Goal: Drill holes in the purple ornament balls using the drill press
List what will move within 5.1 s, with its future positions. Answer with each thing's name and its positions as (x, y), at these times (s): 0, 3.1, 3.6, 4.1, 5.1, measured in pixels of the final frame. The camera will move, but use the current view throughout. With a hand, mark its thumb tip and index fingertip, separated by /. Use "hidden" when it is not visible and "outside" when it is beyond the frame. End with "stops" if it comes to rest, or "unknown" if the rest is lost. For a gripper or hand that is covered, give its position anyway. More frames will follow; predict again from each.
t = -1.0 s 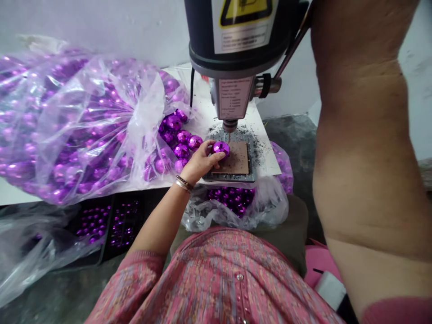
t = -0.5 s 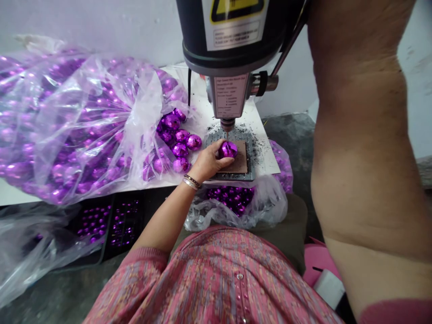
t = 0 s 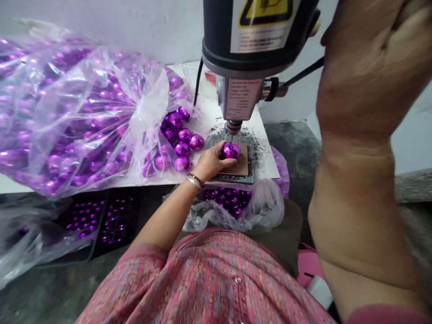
drill press feed lever with red grip: (307, 71) hidden (310, 73) (308, 76) (303, 84)
shiny purple ornament ball: (196, 142) (196, 148) (196, 141) (220, 148) (230, 150)
left hand: (233, 161)/(229, 143) (195, 148)/(195, 139) (203, 147)/(199, 134) (224, 152)/(223, 140) (233, 161)/(232, 148)

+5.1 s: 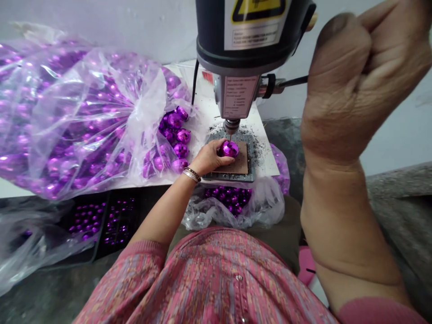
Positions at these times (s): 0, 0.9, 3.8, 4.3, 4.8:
drill press feed lever with red grip: (299, 81) (288, 111) hidden (296, 94) (291, 105)
right hand: (340, 15)/(354, 56) (299, 119)/(289, 120) unknown

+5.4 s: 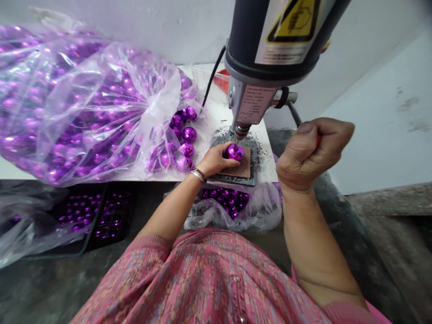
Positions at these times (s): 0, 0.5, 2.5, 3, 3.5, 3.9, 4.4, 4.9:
drill press feed lever with red grip: (298, 121) (307, 107) hidden hidden (318, 92) (316, 98) (303, 113) (298, 118)
shiny purple ornament ball: (187, 149) (187, 149) (227, 151) (231, 151) (235, 152) stops
left hand: (238, 163)/(237, 145) (237, 163)/(235, 144) (230, 157)/(227, 147) (232, 160)/(231, 147) (234, 162)/(235, 145) (238, 164)/(238, 153) stops
right hand: (310, 129)/(298, 130) (355, 87)/(322, 113) unknown

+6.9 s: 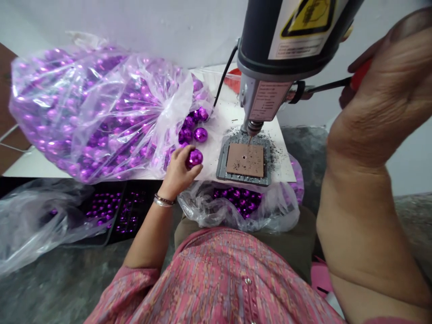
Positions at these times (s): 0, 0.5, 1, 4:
drill press feed lever with red grip: (336, 84) (340, 83) (339, 83) (332, 91)
shiny purple ornament ball: (194, 158) (221, 153) (238, 149) (247, 151)
left hand: (198, 168)/(195, 150) (224, 151)/(220, 144) (243, 153)/(239, 145) (251, 162)/(249, 151)

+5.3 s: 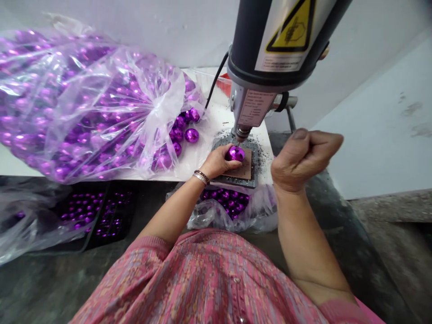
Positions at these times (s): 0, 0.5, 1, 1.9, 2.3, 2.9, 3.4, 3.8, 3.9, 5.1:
drill press feed lever with red grip: (292, 124) (302, 111) (313, 96) (313, 99) (314, 99) (306, 111) (299, 121) (295, 125) (295, 125) hidden
shiny purple ornament ball: (236, 156) (234, 183) hidden hidden hidden hidden hidden hidden hidden hidden
shiny purple ornament ball: (192, 136) (192, 136) (193, 135) (229, 153) (235, 155) (235, 155) (236, 155) (235, 156) (236, 156) hidden
left hand: (240, 165)/(237, 152) (234, 194)/(236, 167) (193, 141)/(192, 129) (231, 160)/(229, 148) (235, 164)/(235, 148) (238, 166)/(238, 153) (237, 165)/(236, 152) (238, 165)/(237, 153) (238, 165)/(237, 153) (176, 150)/(177, 144)

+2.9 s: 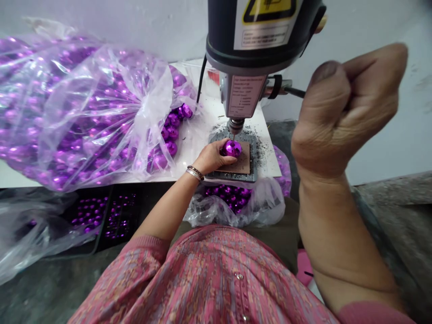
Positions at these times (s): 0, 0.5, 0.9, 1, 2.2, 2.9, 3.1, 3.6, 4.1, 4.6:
drill press feed lever with red grip: (301, 94) (295, 106) (291, 111) (291, 111) hidden (307, 80) (308, 80) (309, 80) (310, 82) (298, 98)
shiny purple ornament ball: hidden hidden hidden hidden hidden (201, 146) (212, 148) (225, 147) (232, 150) (232, 150)
left hand: (236, 160)/(235, 147) (235, 160)/(233, 145) (236, 159)/(235, 147) (236, 159)/(234, 146) (171, 149)/(172, 142) (199, 143)/(202, 146) (214, 147)/(215, 142) (229, 152)/(227, 143) (236, 157)/(232, 143) (236, 157)/(233, 148)
right hand: (333, 63)/(331, 100) (314, 105)/(299, 117) (303, 120)/(295, 125) (301, 122)/(294, 127) unknown

